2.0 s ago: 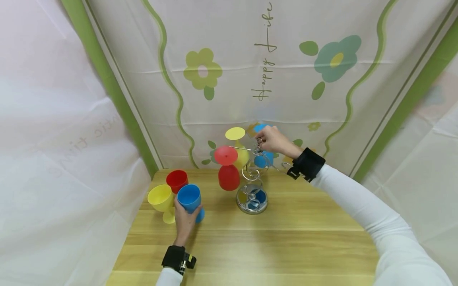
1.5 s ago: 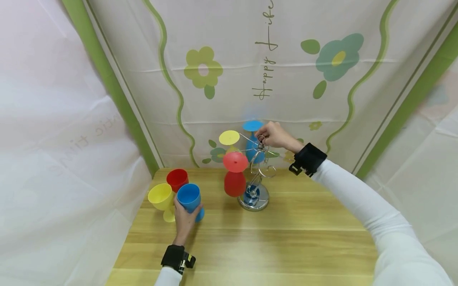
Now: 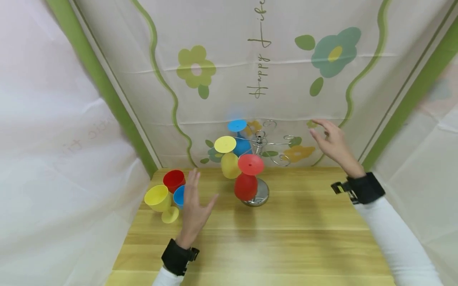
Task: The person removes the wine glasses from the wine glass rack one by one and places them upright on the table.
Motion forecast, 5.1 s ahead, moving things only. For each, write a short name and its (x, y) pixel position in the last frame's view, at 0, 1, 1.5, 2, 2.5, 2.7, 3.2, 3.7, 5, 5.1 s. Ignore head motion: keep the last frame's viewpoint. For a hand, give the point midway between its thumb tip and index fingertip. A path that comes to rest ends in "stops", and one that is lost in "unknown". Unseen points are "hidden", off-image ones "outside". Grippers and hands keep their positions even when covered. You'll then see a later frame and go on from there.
red plastic wine glass: (247, 182) (248, 185) (243, 184) (245, 178) (254, 172) (257, 176) (259, 184) (251, 202) stops
left hand: (208, 186) (254, 174) (246, 170) (244, 160) (256, 157) (260, 162) (258, 171) (231, 179) (230, 208) (231, 209)
right hand: (312, 126) (325, 191) (320, 195) (316, 197) (316, 200) (316, 200) (310, 198) (308, 202) (258, 202) (254, 205)

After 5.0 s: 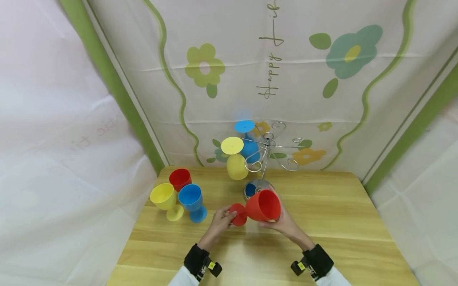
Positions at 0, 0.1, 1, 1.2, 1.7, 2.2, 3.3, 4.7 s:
red plastic wine glass: (258, 208) (258, 208) (309, 193) (327, 185) (335, 186) stops
yellow plastic wine glass: (236, 162) (236, 162) (236, 162) (236, 162) (236, 162) (236, 162) (239, 168) (244, 173)
left hand: (236, 212) (237, 214) (227, 206) (224, 205) (215, 196) (221, 154) (230, 150) (244, 153)
right hand: (265, 208) (262, 210) (311, 192) (330, 183) (340, 184) (340, 185) stops

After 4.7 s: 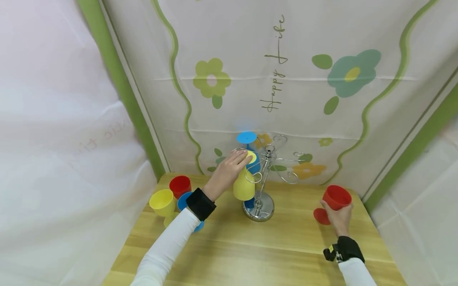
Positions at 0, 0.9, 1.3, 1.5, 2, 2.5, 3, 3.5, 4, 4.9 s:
yellow plastic wine glass: (245, 181) (243, 199) (246, 212) (247, 209) (248, 211) (262, 218) (260, 215) (319, 216) (358, 229) (352, 221)
left hand: (245, 162) (218, 182) (221, 207) (225, 215) (230, 221) (243, 225) (239, 224) (231, 211) (218, 208) (220, 215)
right hand: (338, 201) (339, 201) (339, 201) (344, 204) (342, 212) (276, 224) (267, 218) (326, 219) (369, 229) (364, 220)

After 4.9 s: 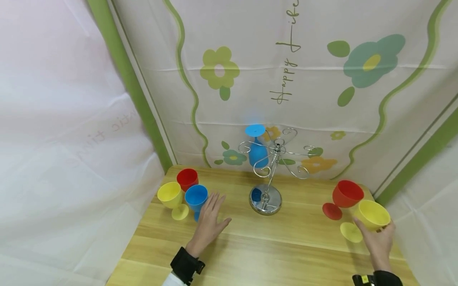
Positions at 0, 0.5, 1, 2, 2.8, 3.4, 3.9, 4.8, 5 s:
yellow plastic wine glass: (366, 219) (379, 223) stops
blue plastic wine glass: (258, 150) (258, 150) (258, 150) (258, 150) (258, 151) (248, 157) (248, 160) (248, 161) (245, 165)
right hand: (377, 218) (395, 205) (304, 141) (277, 140) (277, 141) (277, 143) (277, 143) (277, 146) (275, 147)

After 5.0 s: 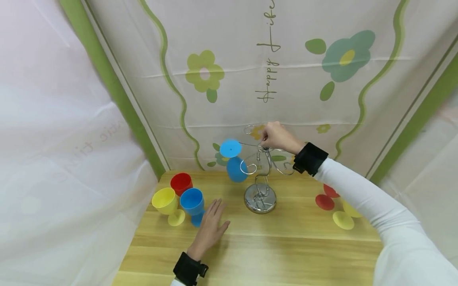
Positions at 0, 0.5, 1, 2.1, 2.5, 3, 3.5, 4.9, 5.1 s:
blue plastic wine glass: (235, 164) (235, 166) (237, 167) (240, 168) (240, 167) (244, 166) (246, 171) (235, 199) (239, 199)
left hand: (228, 215) (219, 186) (235, 157) (233, 156) (231, 153) (236, 147) (241, 153) (208, 186) (213, 191)
right hand: (263, 145) (262, 141) (313, 148) (334, 197) (336, 199) (338, 201) (335, 203) (314, 202) (305, 204)

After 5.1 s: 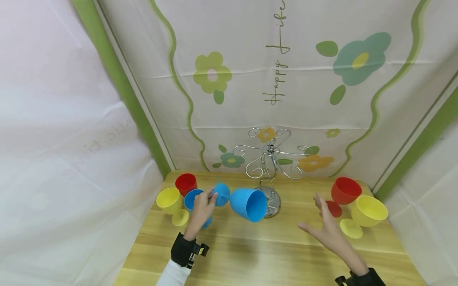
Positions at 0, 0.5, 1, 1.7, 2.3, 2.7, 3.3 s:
blue plastic wine glass: (243, 202) (254, 211) (259, 214) (262, 215) (294, 205) (319, 207) (332, 213)
left hand: (217, 193) (227, 204) (235, 213) (239, 217) (228, 204) (223, 205) (222, 208)
right hand: (310, 211) (274, 214) (266, 216) (268, 216) (299, 208) (326, 208) (338, 212)

